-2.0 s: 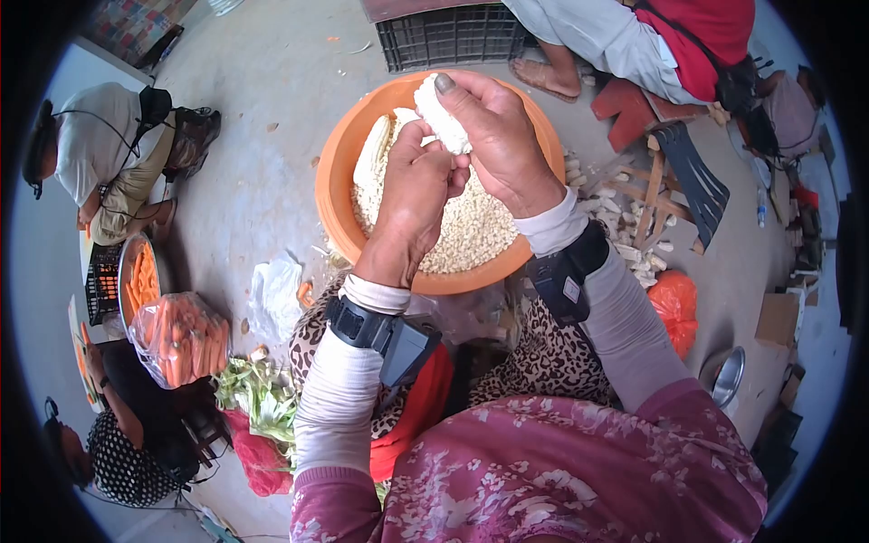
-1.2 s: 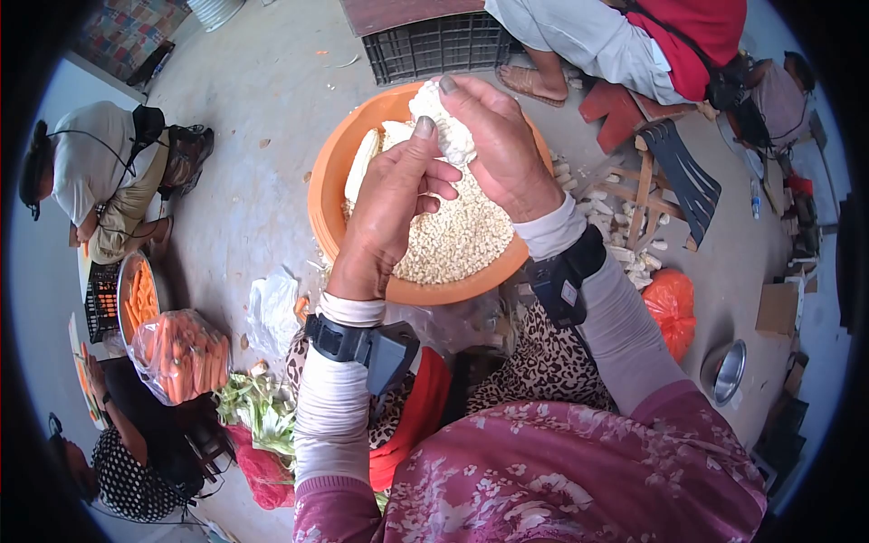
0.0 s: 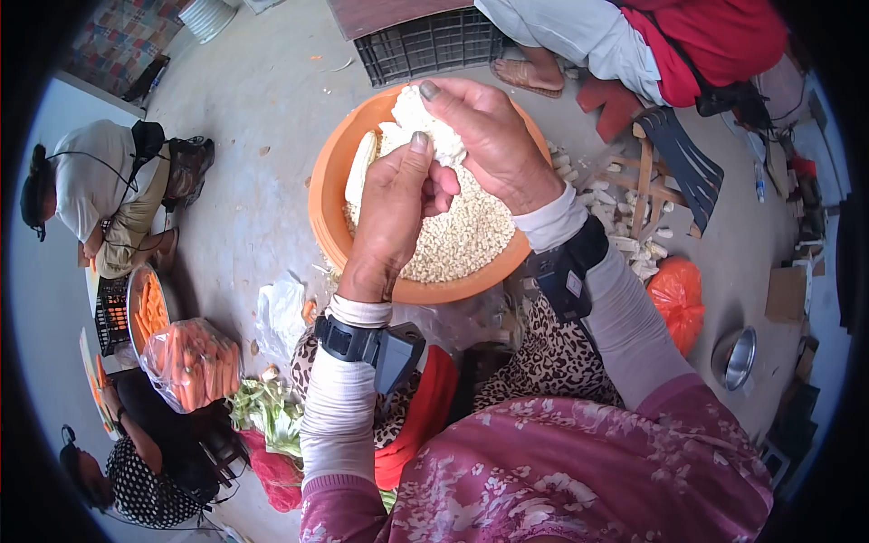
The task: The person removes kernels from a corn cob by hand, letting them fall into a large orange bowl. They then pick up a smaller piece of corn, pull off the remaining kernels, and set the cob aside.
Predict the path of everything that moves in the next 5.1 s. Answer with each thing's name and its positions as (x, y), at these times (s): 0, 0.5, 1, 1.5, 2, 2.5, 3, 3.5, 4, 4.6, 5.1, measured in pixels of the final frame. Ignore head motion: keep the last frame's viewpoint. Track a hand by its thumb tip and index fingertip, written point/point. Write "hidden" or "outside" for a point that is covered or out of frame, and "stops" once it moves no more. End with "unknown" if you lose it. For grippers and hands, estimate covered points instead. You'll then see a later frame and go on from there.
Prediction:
short piece of white corn cob: (429, 126) (421, 130) (424, 128) (428, 125) (425, 128) (426, 126) (412, 139) (424, 129) (411, 137) (429, 122) (428, 119)
left hand: (418, 134)/(445, 169) (416, 130)/(436, 165) (405, 125)/(435, 152) (427, 139)/(443, 155) (418, 132)/(427, 154) (430, 153)/(440, 145) (419, 169)/(436, 150) (427, 155)/(442, 148) (426, 170)/(430, 148) (435, 152)/(445, 143) (443, 154)/(447, 140)
right hand: (428, 91)/(409, 93) (421, 97)/(402, 102) (424, 96)/(403, 100) (431, 91)/(409, 96) (421, 98)/(402, 102) (422, 93)/(407, 93) (399, 118)/(399, 110) (416, 96)/(409, 92) (400, 117)/(398, 108) (434, 89)/(416, 89) (427, 87)/(418, 88)

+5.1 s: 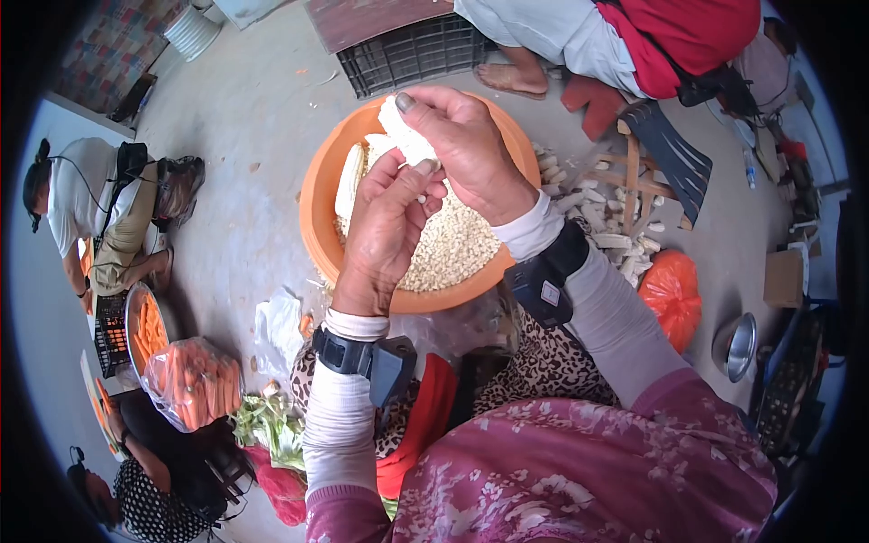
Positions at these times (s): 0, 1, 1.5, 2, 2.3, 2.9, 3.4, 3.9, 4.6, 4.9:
short piece of white corn cob: (409, 132) (411, 131) (415, 128) (398, 133) (396, 139) (393, 146) stops
left hand: (425, 166)/(429, 152) (429, 171)/(428, 146) (408, 166)/(421, 148) (399, 159)/(404, 156) (390, 157)/(399, 157) (402, 150)/(411, 172) (396, 162)/(405, 168) (392, 170)/(403, 172) (381, 154)/(396, 156) (385, 154)/(395, 157)
right hand: (406, 100)/(398, 101) (412, 99)/(401, 103) (420, 91)/(403, 98) (400, 99)/(381, 103) (398, 106)/(383, 103) (393, 108)/(379, 112) (381, 130)/(381, 117) (369, 147)/(377, 126) (398, 107)/(388, 114) (386, 119)/(384, 122)

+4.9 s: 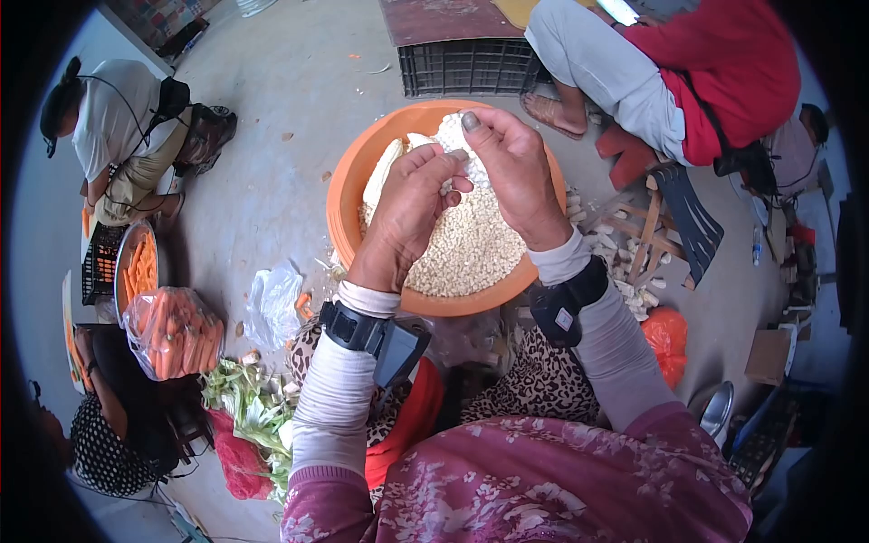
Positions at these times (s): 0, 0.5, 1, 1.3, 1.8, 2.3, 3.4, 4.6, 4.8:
left hand: (455, 152)/(463, 157) (460, 155)/(467, 158) (451, 176)/(458, 158) (464, 158)/(472, 154) (452, 151)/(467, 152) (447, 162)/(455, 149) stops
right hand: (469, 120)/(460, 123) (469, 124)/(463, 118) (464, 125)/(453, 122) (480, 115)/(462, 114) (477, 118)/(462, 117) (450, 142)/(448, 126) (454, 135)/(450, 123) (460, 141)/(456, 133) (448, 150)/(448, 137)

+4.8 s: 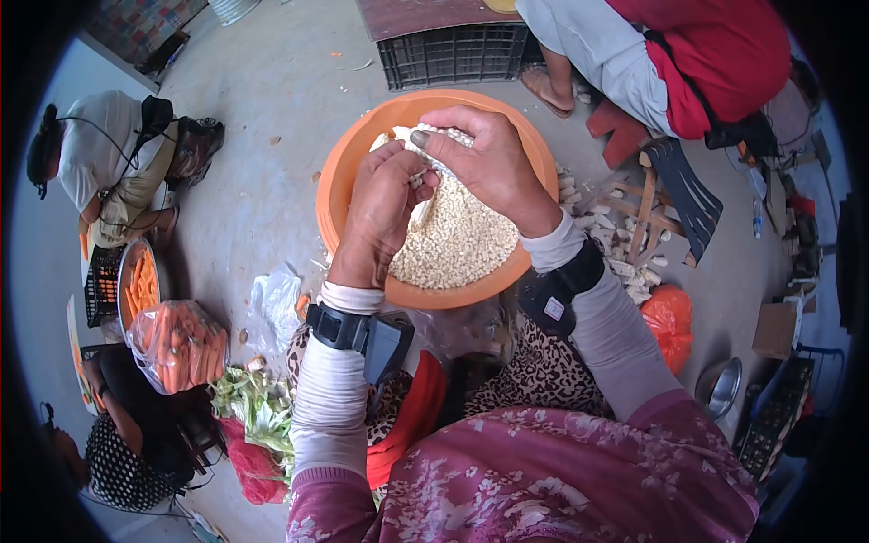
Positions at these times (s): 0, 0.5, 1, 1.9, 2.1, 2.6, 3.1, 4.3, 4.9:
short piece of white corn cob: (437, 148) (451, 147) (449, 145) (446, 148) (436, 152) (466, 138) (461, 157) (405, 193) (440, 160)
left hand: (423, 157)/(431, 149) (414, 149)/(430, 146) (417, 142)/(433, 144) (413, 148)/(432, 148) (415, 166)/(430, 158) (404, 126)/(437, 150) (419, 136)/(452, 149) (420, 222)/(407, 191) (407, 167)/(420, 172)
right hand: (421, 142)/(422, 129) (441, 116)/(430, 120) (441, 113)/(433, 117) (439, 126)/(432, 125) (428, 133)/(426, 130) (464, 98)/(448, 103) (472, 102)/(451, 117) (416, 154)/(390, 142) (459, 117)/(432, 116)

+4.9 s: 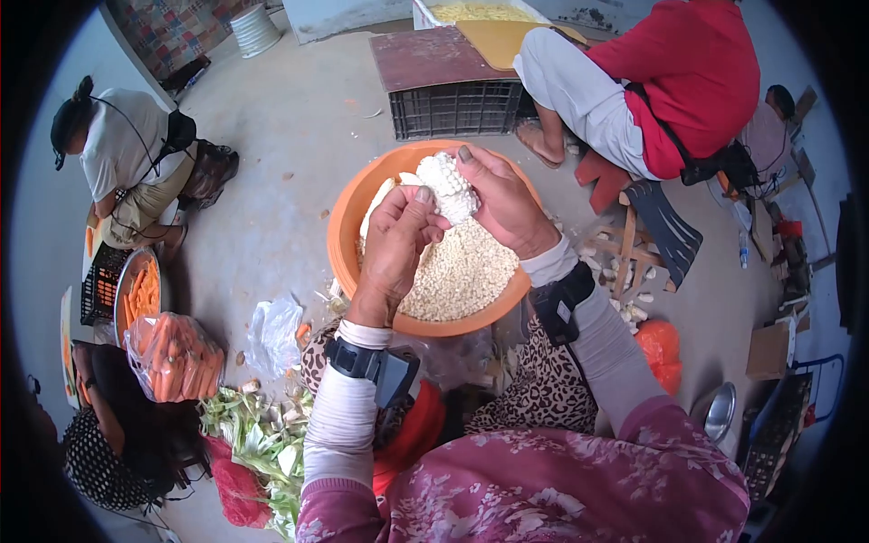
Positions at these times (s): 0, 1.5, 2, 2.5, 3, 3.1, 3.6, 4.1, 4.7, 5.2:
short piece of white corn cob: (448, 187) (450, 197) (464, 193) (468, 194) (462, 200) (458, 200) (469, 195) (468, 197) (460, 203) (472, 198)
left hand: (423, 191)/(432, 197) (436, 220)/(447, 209) (445, 191)/(459, 205) (457, 198)/(467, 199) (455, 207)/(465, 207) (453, 212)/(464, 207) (449, 196)/(462, 199) (442, 196)/(459, 202) (447, 210)/(461, 203) (448, 188)/(464, 191)
right hand: (464, 155)/(443, 154) (454, 169)/(439, 164) (472, 166)/(454, 164) (474, 167)/(458, 162) (457, 191)/(454, 174) (454, 193)/(455, 170) (470, 172)/(458, 163) (465, 176)/(458, 162) (458, 190)/(451, 172) (473, 175)/(459, 164)

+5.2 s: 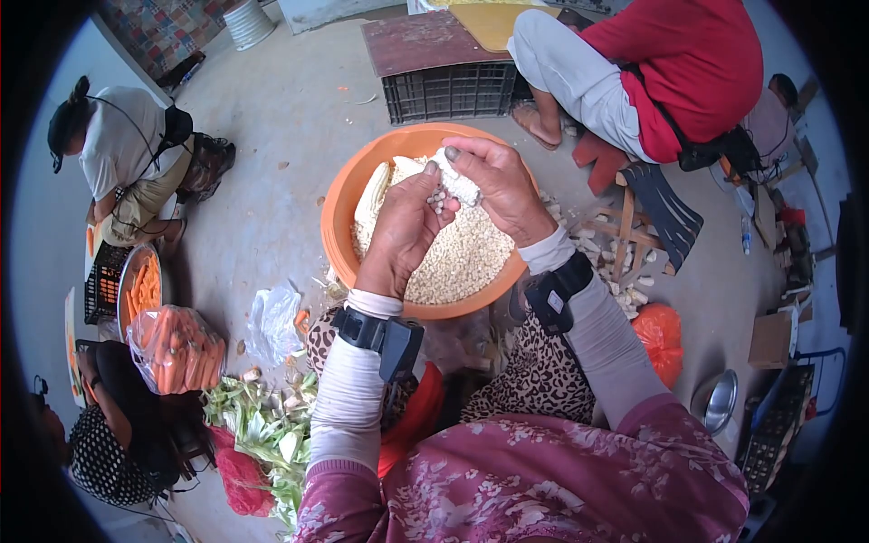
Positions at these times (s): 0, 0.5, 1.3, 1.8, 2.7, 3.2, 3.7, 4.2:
left hand: (431, 169)/(448, 172) (432, 173)/(451, 175) (435, 200)/(446, 189) (442, 183)/(453, 185) (449, 179)/(460, 179) (449, 184)/(459, 178) (452, 186)/(457, 185) (444, 194)/(454, 182)
right hand: (455, 154)/(443, 145) (457, 149)/(443, 147) (440, 179)/(439, 160) (455, 161)/(450, 154) (460, 150)/(445, 154) (473, 139)/(455, 150) (459, 158)/(456, 150) (457, 157)/(454, 152)

